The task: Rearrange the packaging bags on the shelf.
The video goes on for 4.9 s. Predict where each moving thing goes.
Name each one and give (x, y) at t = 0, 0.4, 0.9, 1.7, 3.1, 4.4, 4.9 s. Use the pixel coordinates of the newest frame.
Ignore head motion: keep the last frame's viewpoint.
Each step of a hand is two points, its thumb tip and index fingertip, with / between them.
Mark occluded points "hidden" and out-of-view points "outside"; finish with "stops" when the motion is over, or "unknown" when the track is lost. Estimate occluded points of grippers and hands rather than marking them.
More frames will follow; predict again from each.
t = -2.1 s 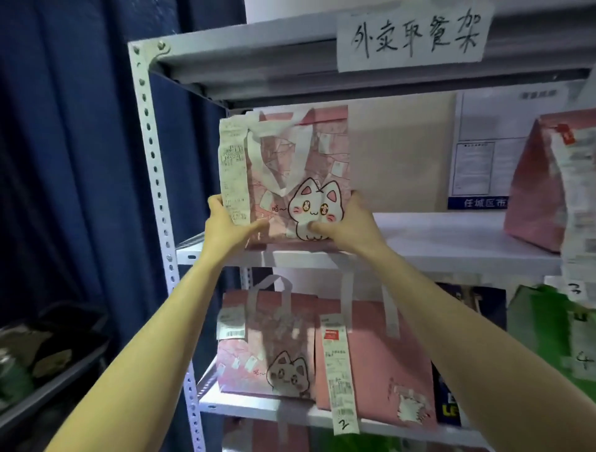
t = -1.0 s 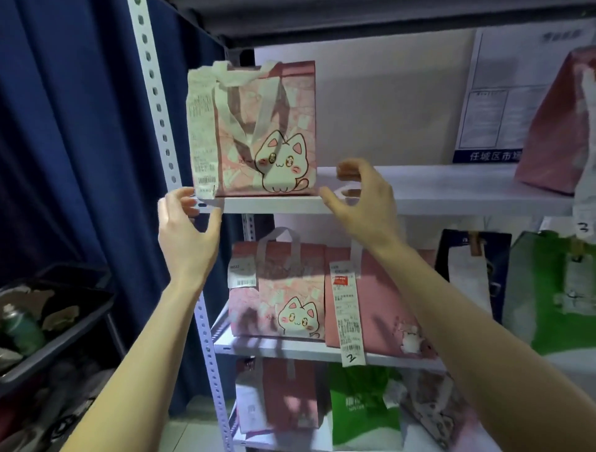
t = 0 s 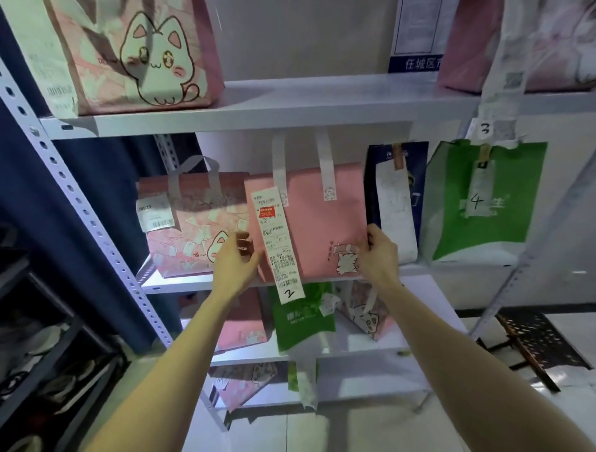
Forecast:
plain pink bag with receipt marked 2: (307, 226) (328, 270) (362, 95) (331, 7) (348, 6) stops
pink cat bag with receipt marked 3: (521, 45) (521, 45) (521, 45) (521, 45) (521, 14) (473, 23) (473, 23)
left hand: (265, 247)/(252, 238) (269, 283)/(262, 271) (249, 150)/(238, 109) (266, 64)/(248, 14) (499, 59)/(474, 36) (398, 203)/(388, 189) (290, 302)/(284, 284)
right hand: (365, 238)/(359, 240) (375, 285)/(389, 270) (433, 145)/(468, 105) (382, 50)/(406, 24) (587, 54)/outside (489, 211)/(482, 187) (354, 291)/(344, 265)

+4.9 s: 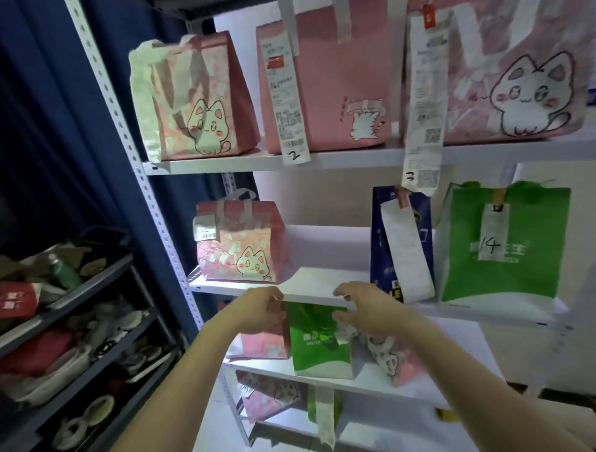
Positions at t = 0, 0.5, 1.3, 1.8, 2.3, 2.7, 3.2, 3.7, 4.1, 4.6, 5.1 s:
pink cat bag with small printed label: (240, 242) (240, 242) (236, 242) (249, 259) (316, 391) (362, 450) outside (388, 428) (386, 414) (387, 418) (385, 423)
left hand: (280, 313)/(281, 297) (209, 305)/(211, 292) (212, 270)/(204, 255) (221, 286)/(214, 277) (282, 416)/(272, 391) outside/(317, 444) outside (362, 446)/(356, 427) (364, 429)/(357, 412) (367, 438)/(355, 416) outside/(346, 434)
right hand: (333, 312)/(334, 289) (261, 291)/(272, 284) (261, 264)/(277, 249) (275, 292)/(296, 274) (354, 448)/(374, 408) outside outside outside/(424, 440) (405, 442)/(416, 427) (406, 451)/(418, 435) outside

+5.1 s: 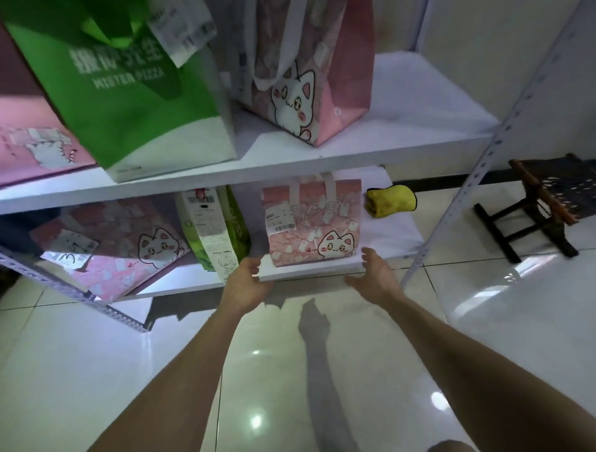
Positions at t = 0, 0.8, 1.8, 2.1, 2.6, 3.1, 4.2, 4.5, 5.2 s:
left hand: (272, 282)/(258, 262) (67, 46)/(71, 32) outside unknown
right hand: (345, 278)/(365, 252) outside unknown

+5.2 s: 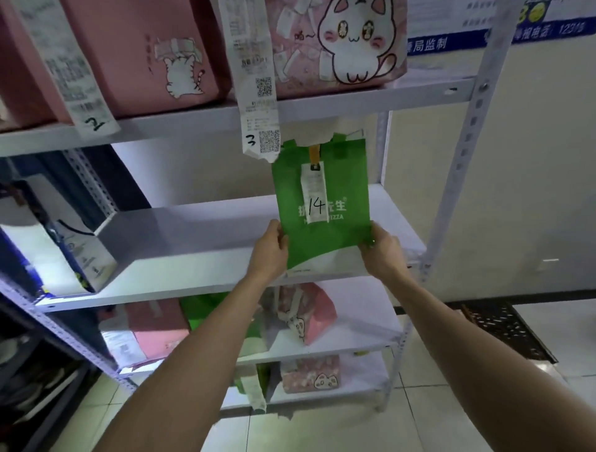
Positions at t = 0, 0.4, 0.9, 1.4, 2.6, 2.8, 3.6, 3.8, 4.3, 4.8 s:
green pizza bag marked 14: (323, 207) (219, 217) (170, 224) (170, 223) (144, 227) stops
left hand: (284, 236)/(285, 235) (177, 255)/(176, 251) (116, 262)/(111, 257) (119, 270)/(117, 256) (157, 424)/(161, 411) (149, 417)/(156, 405) (118, 390)/(122, 384) (153, 375)/(158, 367) (212, 373)/(217, 369) (219, 421)/(218, 429)
right hand: (366, 240)/(361, 232) (257, 246)/(253, 234) (190, 264)/(195, 241) (196, 273)/(207, 254) (225, 409)/(227, 400) (216, 405)/(218, 396) (178, 384)/(183, 380) (213, 377)/(217, 374) (271, 382)/(275, 381) (260, 416)/(261, 411)

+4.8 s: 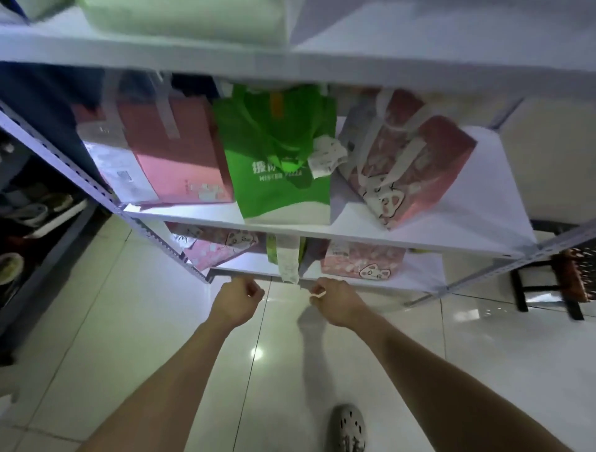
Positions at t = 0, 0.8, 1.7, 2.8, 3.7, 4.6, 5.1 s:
pink cat bag marked 39: (212, 245) (212, 245) (215, 281) (123, 362) outside outside outside
left hand: (258, 291)/(257, 299) (200, 263)/(187, 261) (184, 291)/(183, 292) (71, 381)/(69, 365) outside (499, 27)/outside (507, 10)/outside
right hand: (313, 297)/(312, 292) (263, 294)/(261, 289) (249, 294)/(263, 274) (221, 355)/(234, 335) outside outside outside

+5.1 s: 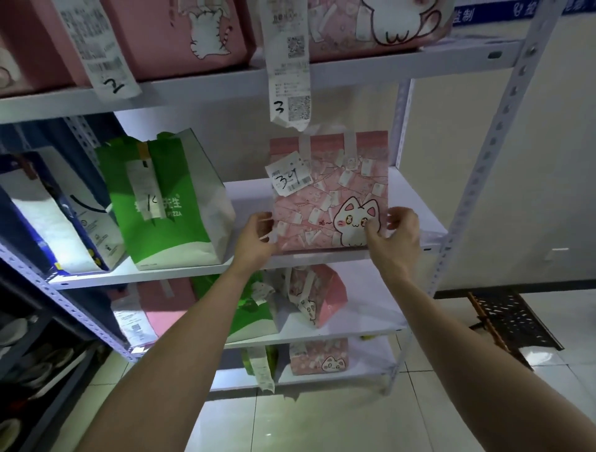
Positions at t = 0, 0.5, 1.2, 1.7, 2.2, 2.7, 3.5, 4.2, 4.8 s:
green pizza bag marked 14: (166, 202) (166, 202) (188, 200) (176, 201) (176, 201) (176, 201) (187, 199) (191, 198) (186, 202)
pink cat bag marked 39: (329, 193) (334, 191) (334, 191) (334, 191) (325, 190) (345, 189) stops
left hand: (293, 244)/(271, 219) (145, 267)/(127, 258) (165, 275)/(157, 248) (227, 253)/(219, 246) (296, 245)/(284, 226) (307, 253)/(293, 228) (171, 269)/(164, 247) (161, 277)/(154, 251) (176, 413)/(178, 389)
right hand: (370, 221)/(388, 213) (205, 261)/(230, 238) (212, 260)/(234, 241) (296, 235)/(306, 237) (346, 225)/(370, 214) (364, 227)/(393, 212) (211, 253)/(234, 237) (217, 261)/(242, 242) (217, 393)/(233, 372)

